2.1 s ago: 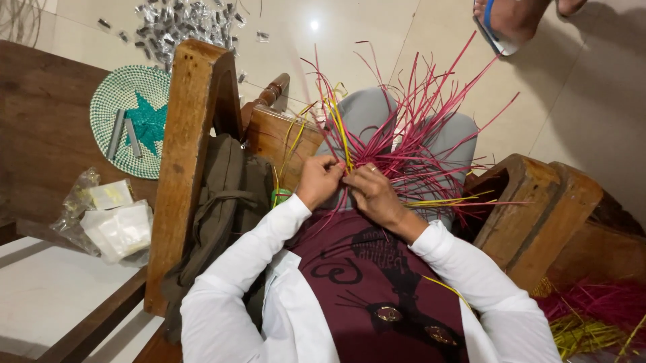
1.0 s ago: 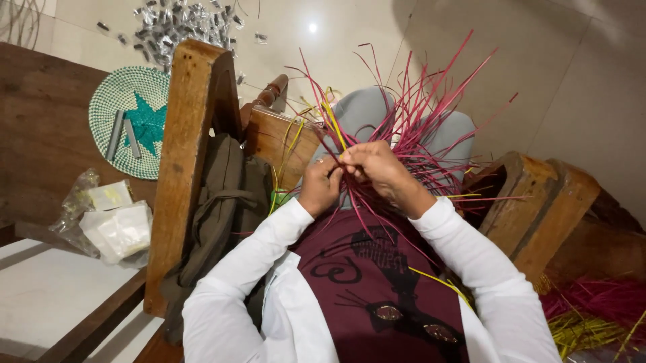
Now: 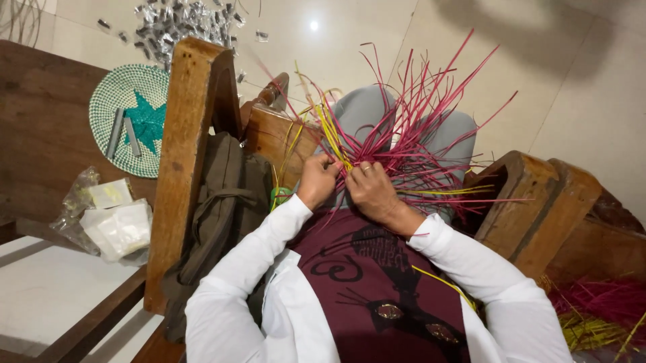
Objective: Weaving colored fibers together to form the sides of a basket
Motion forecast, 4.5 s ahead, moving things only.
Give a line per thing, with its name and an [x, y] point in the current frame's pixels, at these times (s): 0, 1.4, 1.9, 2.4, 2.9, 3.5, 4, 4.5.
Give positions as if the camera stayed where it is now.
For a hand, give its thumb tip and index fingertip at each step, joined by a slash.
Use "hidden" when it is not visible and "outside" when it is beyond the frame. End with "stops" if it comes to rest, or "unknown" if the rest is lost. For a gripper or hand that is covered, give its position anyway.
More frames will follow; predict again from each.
pink and yellow partly woven basket: [386, 159] [387, 157] [384, 157] [386, 158] [386, 159] [384, 161] [382, 156] [371, 158]
left hand: [341, 163]/[342, 165] [334, 165]/[339, 170] [334, 170]/[342, 167] [341, 167]/[341, 170] [339, 160]/[340, 166] [329, 141]/[328, 145] [341, 160]/[333, 164] [328, 152]/[325, 158]
right hand: [348, 178]/[349, 174] [348, 168]/[338, 159] [347, 172]/[338, 174] [342, 160]/[337, 160] [348, 180]/[345, 174] stops

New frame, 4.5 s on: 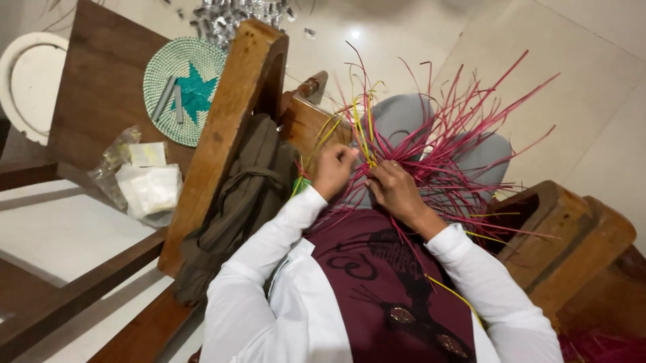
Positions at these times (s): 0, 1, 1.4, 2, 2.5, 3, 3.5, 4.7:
left hand: [356, 153]/[351, 158] [350, 144]/[351, 142] [353, 144]/[356, 142] [380, 158]/[385, 157] [338, 139]/[338, 140] [331, 143]/[326, 135] [324, 144]/[322, 142] [309, 197]/[308, 197]

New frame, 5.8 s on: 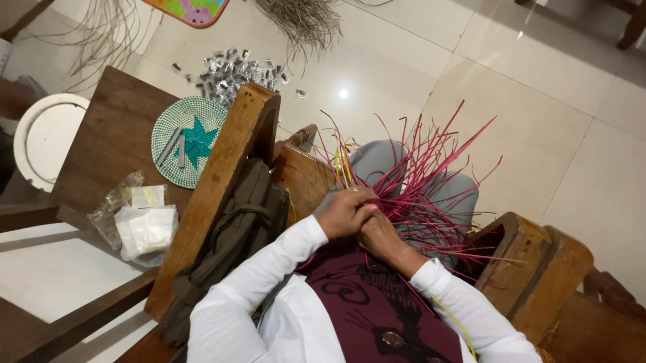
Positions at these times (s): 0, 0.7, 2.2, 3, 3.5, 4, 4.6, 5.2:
pink and yellow partly woven basket: [386, 202] [419, 205] [430, 199] [391, 198] [393, 197] [396, 193] [430, 186] [547, 163]
a few long yellow fiber strands: hidden hidden hidden hidden hidden hidden [512, 212] [521, 261]
left hand: [371, 206]/[376, 200] [382, 211]/[383, 202] [379, 203]/[383, 197] [378, 211]/[377, 206] [378, 208]/[379, 203] [378, 206]/[378, 202] [386, 190]/[391, 182] [502, 231]/[497, 241]
right hand: [354, 229]/[357, 222] [479, 223]/[483, 209] outside unknown

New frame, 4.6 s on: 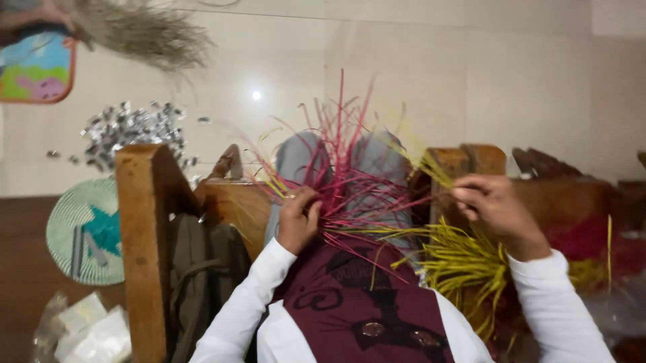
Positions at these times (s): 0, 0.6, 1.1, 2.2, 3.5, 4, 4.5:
pink and yellow partly woven basket: [336, 202] [357, 176] stops
tied bundle of yellow fibers: [479, 262] [479, 262] [471, 278] [481, 233] [527, 291] outside [629, 294]
a few long yellow fiber strands: [429, 166] [460, 201] [366, 184] hidden [456, 98] [454, 96] [454, 101]
left hand: [318, 205]/[318, 196] [429, 189]/[430, 199] [366, 133]/[360, 139] [436, 232]/[432, 234] [409, 168]/[412, 175] [408, 167]/[413, 165] [408, 168]/[411, 170]
right hand: [457, 192]/[450, 192] [507, 208]/[489, 206] [499, 296]/[506, 303] [518, 196]/[515, 200] [542, 296]/[528, 279] outside unknown

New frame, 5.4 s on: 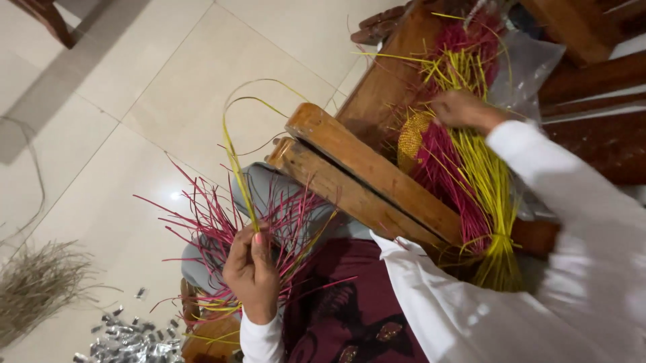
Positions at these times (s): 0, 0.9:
tied bundle of yellow fibers: [485, 171] [507, 91]
a few long yellow fiber strands: [231, 156] [238, 141]
left hand: [260, 237]/[264, 228] [265, 219]/[271, 217]
right hand: [438, 120]/[436, 117] [461, 114]/[465, 116]

